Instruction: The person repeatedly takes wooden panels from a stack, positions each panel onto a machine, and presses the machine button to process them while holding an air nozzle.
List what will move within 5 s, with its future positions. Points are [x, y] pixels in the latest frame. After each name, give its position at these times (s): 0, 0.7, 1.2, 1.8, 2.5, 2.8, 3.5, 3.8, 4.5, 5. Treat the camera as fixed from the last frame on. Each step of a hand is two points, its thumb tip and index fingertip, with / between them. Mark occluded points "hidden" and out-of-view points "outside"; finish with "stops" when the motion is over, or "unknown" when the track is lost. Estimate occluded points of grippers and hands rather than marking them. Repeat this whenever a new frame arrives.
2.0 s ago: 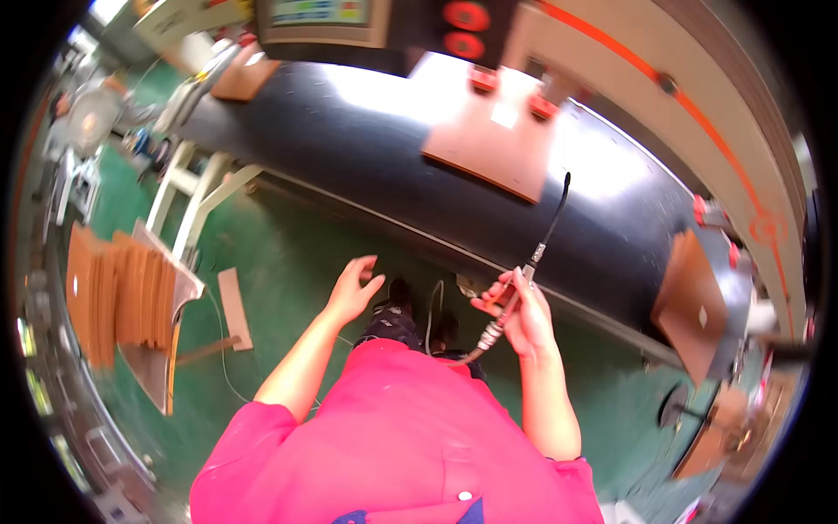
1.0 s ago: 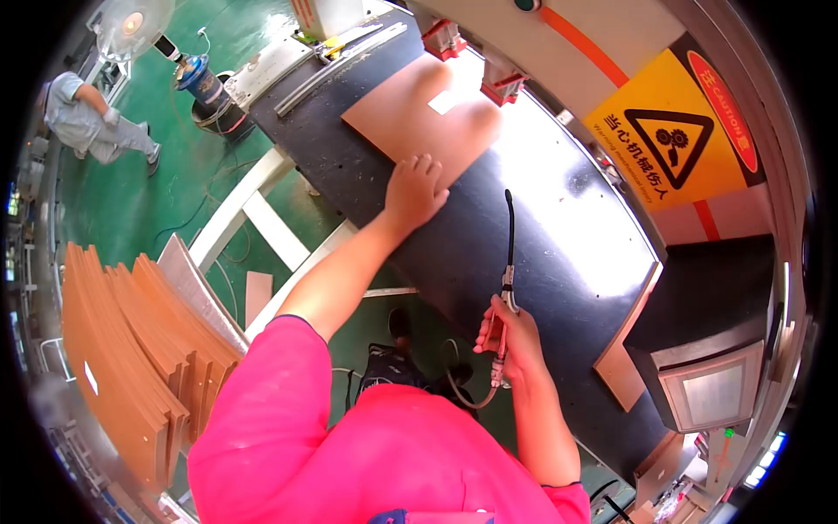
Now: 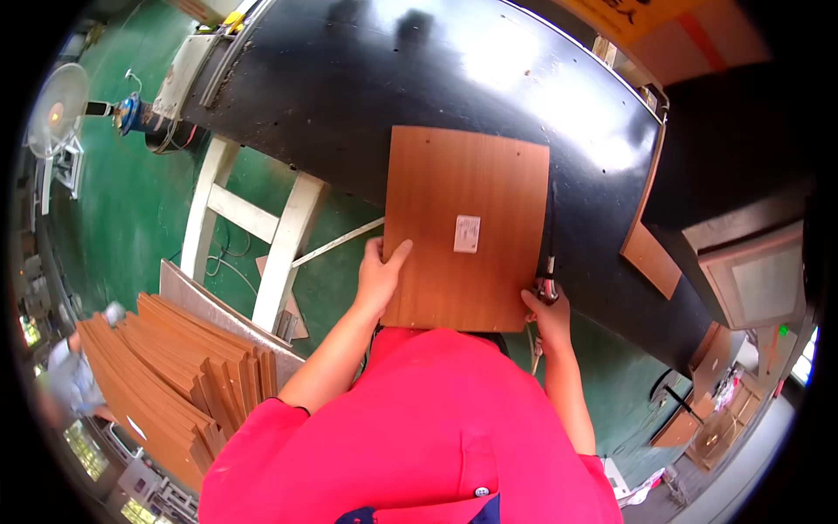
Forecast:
air blow gun with long black nozzle: [549, 282] [598, 448] [659, 441] [699, 395] [637, 412] [589, 411] [247, 479] [246, 466] [509, 448] [555, 383]
brown wooden panel with white label: [465, 229] [636, 432] [691, 422] [715, 374] [719, 355] stops
brown wooden panel with white label: [138, 419] [138, 419] [138, 419] [138, 419] [138, 419] [138, 419] [172, 440] [198, 464] [260, 404] [401, 285]
left hand: [407, 243]/[394, 234] [605, 386]/[600, 373] [705, 390]/[707, 371] [726, 359]/[731, 349] [506, 462]/[501, 454] [380, 520]/[374, 512] [214, 513]/[213, 502] outside/[230, 523] [316, 523]/[290, 508] [404, 392]/[382, 372]
right hand: [524, 293]/[534, 284] [585, 445]/[595, 440] [660, 431]/[658, 434] [700, 388]/[695, 392] [632, 418]/[629, 424] [582, 411]/[581, 422] [258, 482]/[273, 476] [257, 471]/[269, 467] [482, 463]/[468, 443] [541, 391]/[544, 399]

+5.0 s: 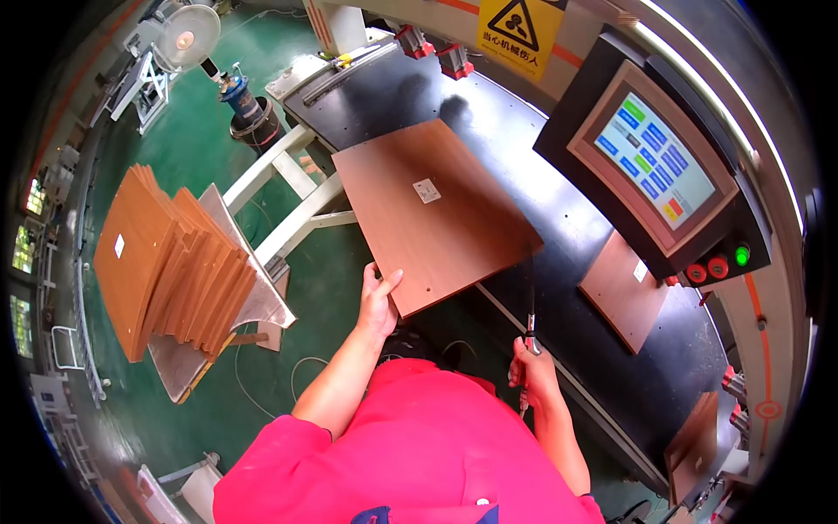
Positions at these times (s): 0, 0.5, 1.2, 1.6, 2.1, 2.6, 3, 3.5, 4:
air blow gun with long black nozzle: [532, 334] [503, 242] [469, 187] [462, 186] [457, 180] [473, 196] [488, 219] [521, 282] [571, 422]
brown wooden panel with white label: [432, 210] [408, 180] [400, 140] [390, 99] [395, 89] [398, 100] stops
left hand: [399, 274]/[386, 262] [428, 254]/[423, 251] [404, 162]/[387, 136] [414, 107]/[387, 96] [421, 93]/[395, 84] [427, 25]/[422, 0] [433, 22]/outside [450, 63]/[440, 43] [596, 304]/[608, 284]
right hand: [517, 338]/[517, 358] [493, 245]/[495, 268] [461, 189]/[456, 211] [453, 188]/[445, 206] [447, 179]/[442, 198] [463, 195]/[457, 215] [475, 218]/[470, 235] [511, 277]/[503, 296] [566, 417]/[553, 433]

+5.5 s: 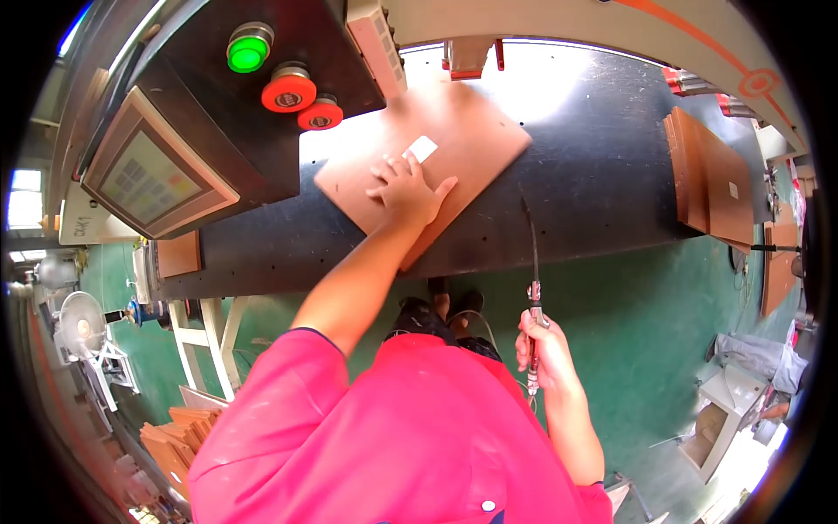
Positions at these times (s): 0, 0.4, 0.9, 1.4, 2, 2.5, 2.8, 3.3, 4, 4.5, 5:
air blow gun with long black nozzle: [536, 304] [520, 294] [502, 276] [500, 268] [517, 289] [531, 278] [528, 292] [553, 283] [583, 232] [399, 326] [453, 307]
brown wooden panel with white label: [423, 164] [421, 161] hidden hidden [433, 133] [430, 147] [414, 157] stops
left hand: [452, 182]/[406, 157] [455, 196]/[425, 153] unknown
right hand: [524, 313]/[526, 328] [510, 300]/[510, 315] [491, 280]/[493, 296] [490, 272]/[492, 288] [507, 293]/[500, 305] [519, 293]/[511, 299] [535, 312]/[528, 315] [557, 303]/[545, 304] [584, 248]/[563, 259] [418, 331]/[395, 352] [464, 303]/[445, 319]

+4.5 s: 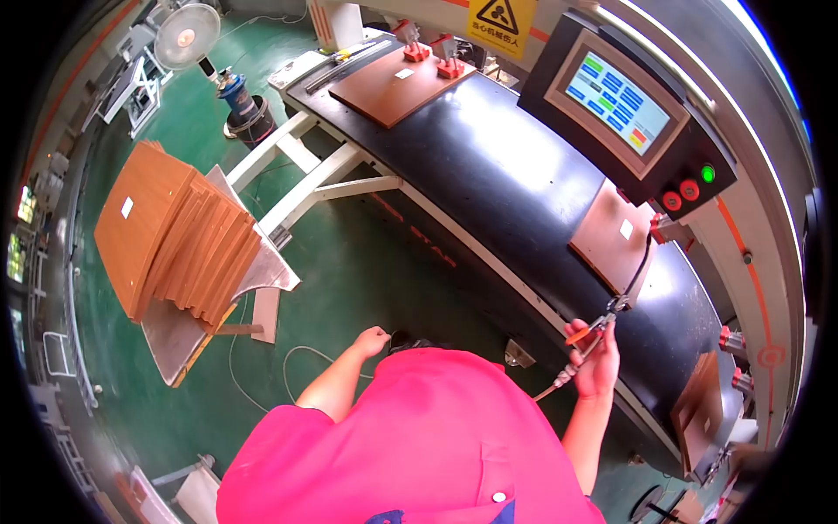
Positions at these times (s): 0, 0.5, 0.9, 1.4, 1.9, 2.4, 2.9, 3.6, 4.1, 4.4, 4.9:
air blow gun with long black nozzle: [613, 310] [633, 325] [652, 331] [645, 330] [679, 340] [707, 323] [715, 321] [595, 340] [488, 239] [450, 168] [472, 211]
brown wooden panel with white label: [398, 83] [398, 83] [398, 83] [398, 83] [398, 83] [398, 83] [398, 83] [398, 83] [397, 71] [385, 80] [402, 118]
left hand: [387, 336]/[384, 338] [380, 342]/[375, 343] [388, 339]/[385, 339] [387, 343]/[381, 343] [381, 339]/[379, 341] [384, 335]/[382, 338] [388, 345]/[386, 348] [385, 234]/[385, 234] [407, 122]/[399, 103] [416, 154]/[411, 130] [364, 197]/[348, 186]
right hand: [616, 322]/[588, 325] [640, 327]/[622, 329] [657, 333]/[640, 336] [648, 335]/[630, 338] [681, 344]/[664, 345] [714, 323]/[698, 326] [719, 320]/[703, 325] [601, 341]/[583, 350] [495, 241]/[484, 256] [453, 168]/[447, 188] [473, 209]/[465, 227]

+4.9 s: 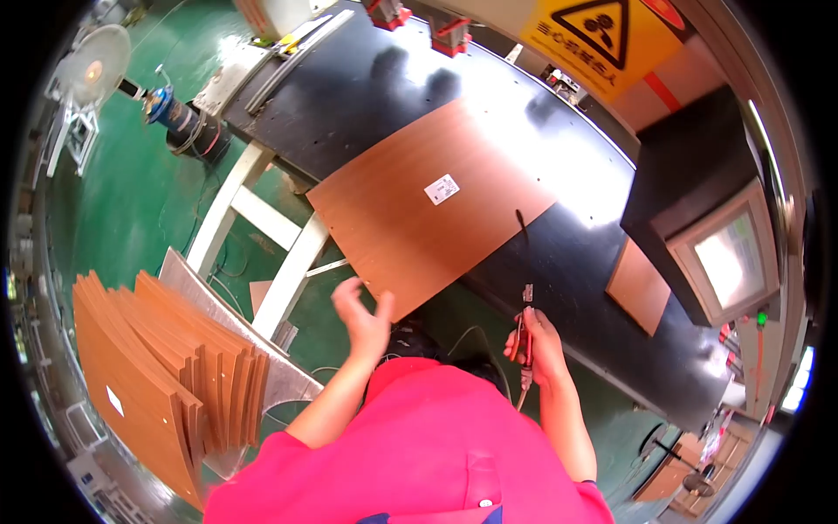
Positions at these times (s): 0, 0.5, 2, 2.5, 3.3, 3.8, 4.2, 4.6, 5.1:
air blow gun with long black nozzle: [528, 304] [553, 362] [687, 446] [684, 450] [679, 444] [626, 436] [555, 413] [519, 414] [515, 422]
brown wooden panel with white label: [432, 203] [457, 231] [680, 399] [689, 392] [702, 396] [695, 391] stops
brown wooden panel with white label: [126, 400] [126, 400] [126, 400] [126, 400] [126, 400] [126, 400] [126, 400] [125, 399] [153, 418]
left hand: [388, 295]/[360, 278] [392, 318]/[393, 285] [648, 416]/[652, 401] [661, 405]/[663, 398] [680, 404]/[677, 398] [556, 416]/[549, 414] outside/[230, 513] [203, 495]/[172, 493] [210, 510]/[193, 486]
right hand: [530, 307]/[519, 321] [536, 376]/[537, 377] [682, 446]/[679, 452] [682, 447]/[679, 452] [676, 443]/[675, 446] [618, 443]/[622, 440] [544, 427]/[551, 422] [509, 428]/[518, 422] [501, 447]/[507, 434]

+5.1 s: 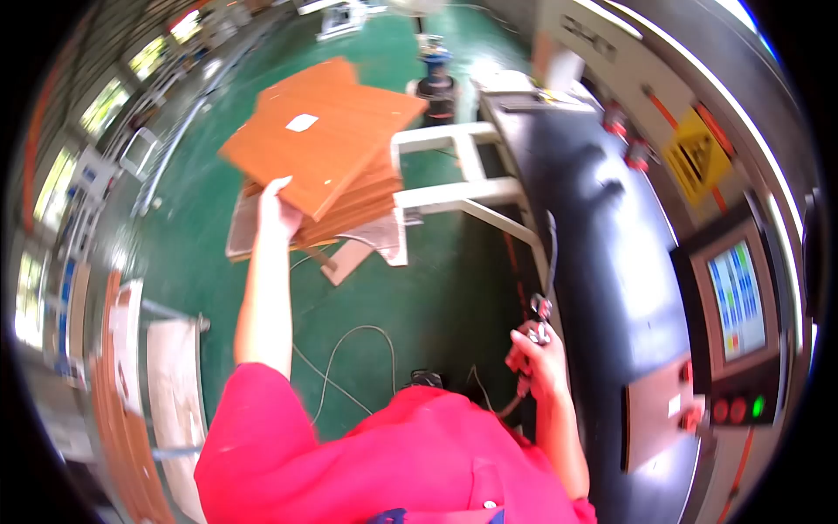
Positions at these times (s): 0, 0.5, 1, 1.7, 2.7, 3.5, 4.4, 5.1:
air blow gun with long black nozzle: [541, 320] [578, 376] [597, 388] [613, 317] [602, 274] [603, 264] [608, 274] [605, 273]
brown wooden panel with white label: [314, 138] [419, 139] [552, 188] [563, 170] [572, 142] [574, 139] [579, 142] [599, 108]
left hand: [288, 178]/[293, 167] [406, 204]/[415, 175] [554, 241]/[555, 226] [575, 201]/[573, 194] [599, 168]/[591, 150] [603, 167]/[595, 150] [607, 172]/[598, 155] [633, 101]/[634, 91]
right hand: [515, 336]/[522, 337] [558, 384]/[562, 382] [585, 387]/[588, 395] [601, 316]/[604, 325] [589, 272]/[594, 279] [590, 264]/[595, 270] [594, 272]/[599, 280] [592, 271]/[596, 280]

